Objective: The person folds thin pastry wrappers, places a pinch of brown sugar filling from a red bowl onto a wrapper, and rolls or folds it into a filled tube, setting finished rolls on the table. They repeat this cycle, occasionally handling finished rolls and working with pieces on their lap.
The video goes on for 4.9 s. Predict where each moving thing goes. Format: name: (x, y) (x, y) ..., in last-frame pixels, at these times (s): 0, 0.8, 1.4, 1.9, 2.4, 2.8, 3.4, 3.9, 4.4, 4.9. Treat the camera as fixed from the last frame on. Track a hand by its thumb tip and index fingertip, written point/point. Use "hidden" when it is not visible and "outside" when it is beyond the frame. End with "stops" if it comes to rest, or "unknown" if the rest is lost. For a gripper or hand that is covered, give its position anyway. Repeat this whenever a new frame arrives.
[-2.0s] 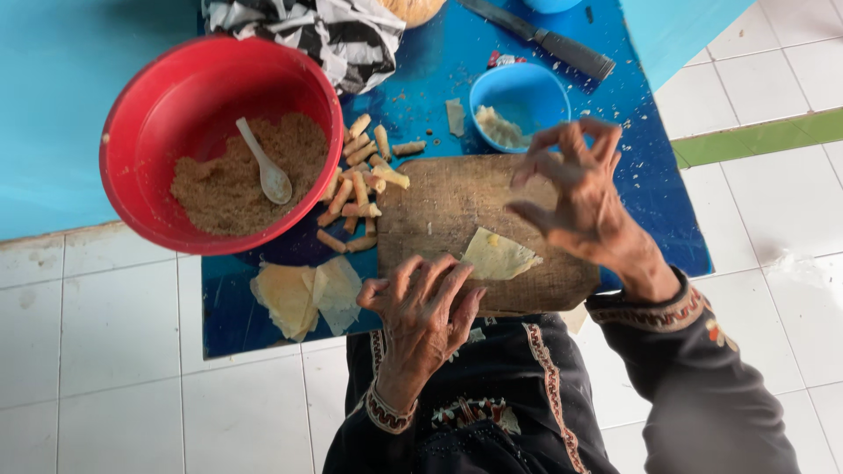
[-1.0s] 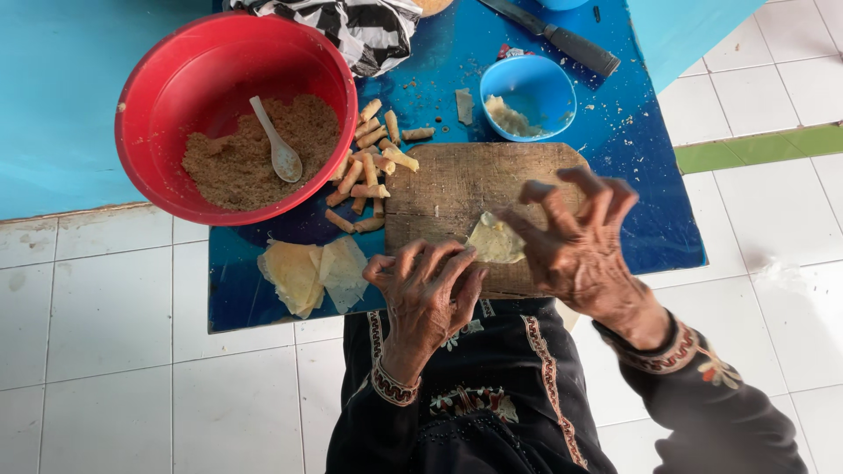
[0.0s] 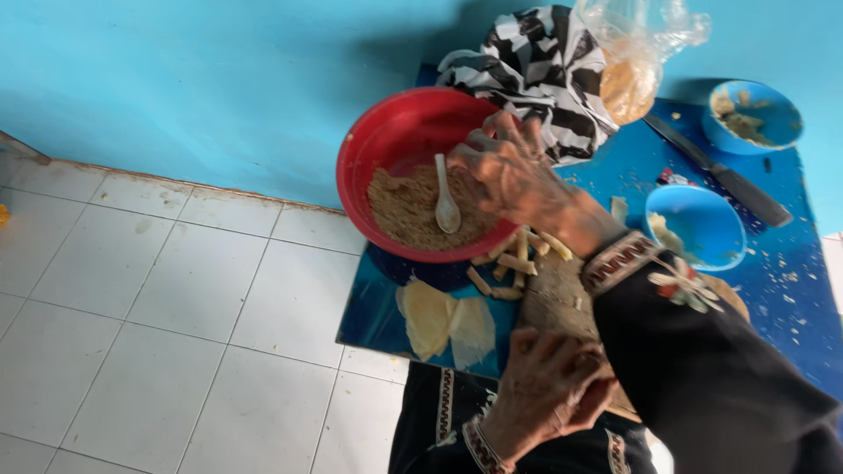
white plastic spoon: (445, 200) (480, 202) (473, 183) (645, 293) (655, 363) (632, 364) (549, 212) (416, 227) stops
pastry wrapper for a filled roll: (631, 359) (628, 358) (628, 358) (628, 358) (617, 362) (616, 362) (630, 365) (629, 364) (618, 363) (609, 361)
left hand: (611, 385)/(601, 367) (616, 387)/(609, 360) (613, 386)/(600, 371) (608, 384)/(605, 366) (596, 380)/(590, 351) (592, 379)/(586, 353) (592, 375)/(582, 344) (592, 374)/(586, 356) (598, 384)/(586, 354) (570, 368)/(571, 352)
right hand: (484, 198)/(456, 163) (474, 194)/(466, 185) (490, 150)/(487, 152) (712, 268)/(697, 265) (708, 383)/(710, 367) (685, 404)/(695, 387) (653, 277)/(615, 243) (663, 384)/(676, 360) (654, 396)/(664, 371) (630, 384)/(652, 371)

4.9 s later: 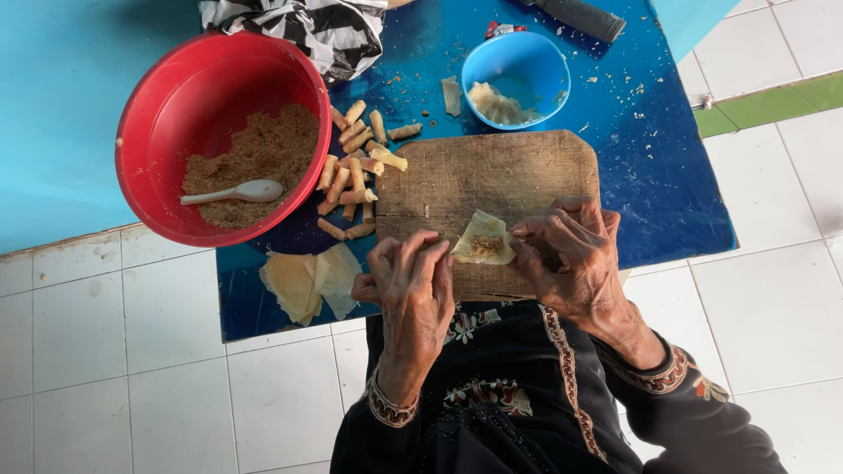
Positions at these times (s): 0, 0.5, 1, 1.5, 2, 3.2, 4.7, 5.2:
pastry wrapper for a filled roll: (483, 241) (483, 241) (481, 233) (483, 233) (482, 229) (479, 226) (479, 218) (474, 209)
left hand: (452, 262)/(444, 248) (453, 260)/(448, 250) (484, 259)/(466, 245) (481, 267)/(476, 246) (474, 268)/(468, 235) (476, 254)/(474, 242) (476, 237)/(474, 218) (481, 236)/(475, 213)
right hand: (509, 254)/(521, 233) (506, 255)/(510, 237) (514, 261)/(494, 239) (503, 264)/(497, 245) (504, 272)/(491, 240) (498, 260)/(482, 234) (492, 239)/(490, 211) (506, 240)/(487, 205)

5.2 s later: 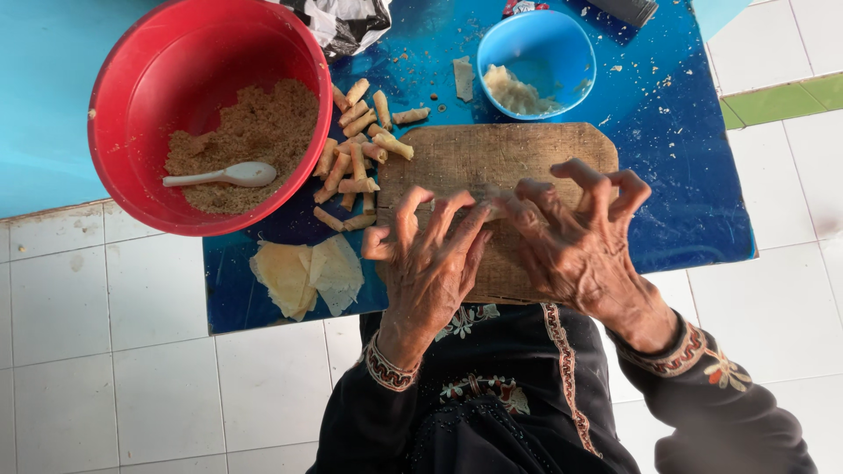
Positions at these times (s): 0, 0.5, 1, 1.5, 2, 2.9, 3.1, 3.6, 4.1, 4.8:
pastry wrapper for a filled roll: (481, 203) (476, 193) (456, 171) (380, 121) (393, 130) (414, 144) stops
left hand: (487, 231)/(483, 207) (447, 226)/(438, 183) (323, 291)/(273, 277) (355, 299)/(301, 274) (368, 270)/(324, 232) (442, 331)/(423, 297) (447, 335)/(441, 324) (436, 300)/(428, 286) (409, 249)/(400, 237) (363, 292)/(363, 279)
right hand: (513, 237)/(496, 199) (478, 218)/(476, 166) (471, 187)/(463, 160) (383, 139)/(375, 102) (374, 91)/(361, 48) (455, 133)/(433, 114) (557, 324)/(506, 309) (477, 279)/(458, 264) (440, 307)/(415, 295) (481, 354)/(429, 334)

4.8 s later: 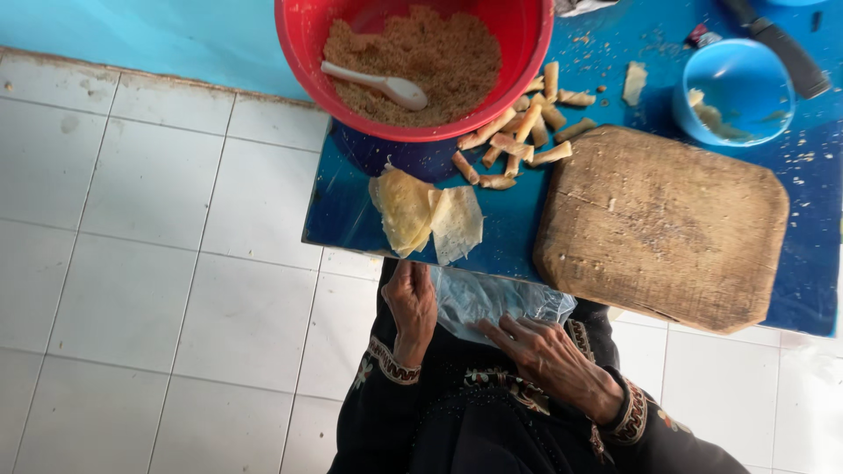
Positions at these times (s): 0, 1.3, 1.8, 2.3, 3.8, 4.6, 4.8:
clear plastic bag: (498, 303) (485, 303) (464, 301) (469, 307) (496, 302) stops
wooden cutting board: (661, 228) (668, 229) (693, 224) stops
thin translucent pastry wrapper: (456, 222) (456, 222) (451, 220) (412, 218) (421, 221) stops
first handful of pastry rolls: (514, 142) (514, 142) (514, 142) (514, 142) (514, 142) (503, 165) (502, 181)
left hand: (424, 255)/(424, 243) (413, 258)/(427, 272) (409, 256)/(421, 279) (415, 259)/(431, 265) (428, 259)/(439, 276) (424, 262)/(437, 278) (424, 261)/(434, 283)
right hand: (518, 351)/(479, 316) (542, 274)/(537, 256) (464, 261)/(459, 228) (425, 253)/(414, 213) (478, 186)/(468, 170) (473, 210)/(484, 139) (474, 209)/(481, 152)

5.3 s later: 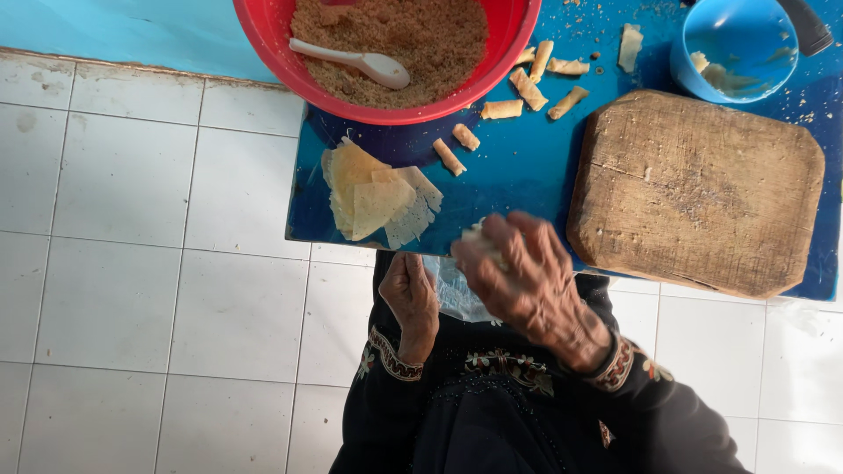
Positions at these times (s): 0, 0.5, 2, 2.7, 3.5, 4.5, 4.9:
clear plastic bag: (461, 290) (484, 299) (493, 290) (493, 290) (497, 291) (491, 292) (491, 292)
first handful of pastry rolls: (481, 242) (484, 271) hidden hidden hidden hidden hidden
second handful of pastry rolls: (520, 86) (520, 86) (513, 88) (472, 179) hidden hidden hidden
third handful of pastry rolls: hidden hidden hidden hidden (541, 136) (522, 153) (489, 171)
left hand: (413, 249)/(428, 271) (415, 262)/(431, 267) (418, 258)/(432, 262) (417, 256)/(432, 265) (409, 266)/(423, 263) (414, 262)/(428, 259) (414, 262)/(428, 257)
right hand: (468, 259)/(458, 246) (476, 279)/(464, 276) (454, 109)/(470, 51) (474, 209)/(457, 174) (457, 309)/(437, 297) (531, 140)/(519, 114) (486, 186)/(490, 159)

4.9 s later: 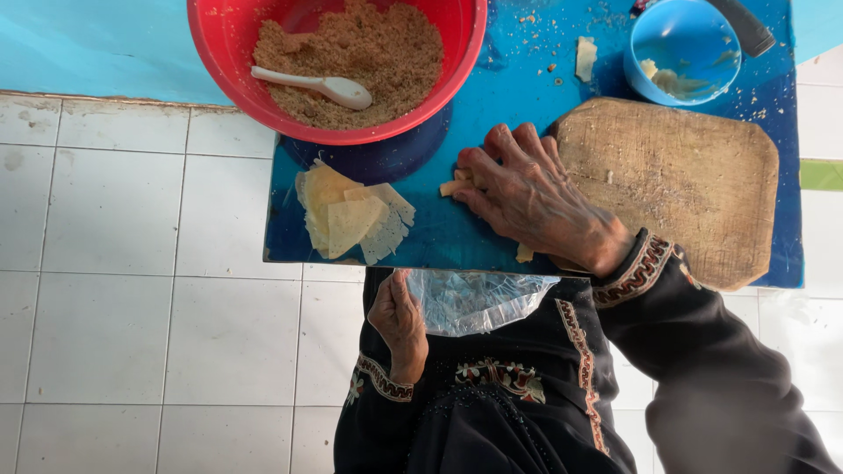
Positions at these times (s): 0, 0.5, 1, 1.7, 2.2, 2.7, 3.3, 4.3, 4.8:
clear plastic bag: (477, 300) (450, 306) (462, 306) (472, 309) (467, 310) (467, 290) (467, 264) stops
thin translucent pastry wrapper: (386, 222) (386, 222) (386, 222) (386, 222) (386, 222) (386, 222) (386, 222) (377, 219) (497, 245)
third handful of pastry rolls: (461, 183) (457, 292) (474, 286) (474, 286) hidden hidden hidden hidden hidden
small pastry roll: (524, 252) (524, 252) (531, 280) hidden hidden hidden hidden hidden hidden
left hand: (399, 275)/(413, 270) (399, 277)/(415, 275) (402, 278)/(417, 275) (402, 288)/(414, 281) (394, 272)/(407, 280) (429, 239)/(422, 239) (366, 236)/(321, 214) (337, 200)/(306, 176) (384, 222)/(362, 200)
right hand: (457, 198)/(460, 171) (445, 300)/(448, 269) (512, 285)/(477, 256) (503, 323)/(492, 308) (524, 241)/(533, 218) (492, 182)/(499, 164) (506, 341)/(490, 329) (391, 197)/(390, 183) (515, 236)/(506, 232)

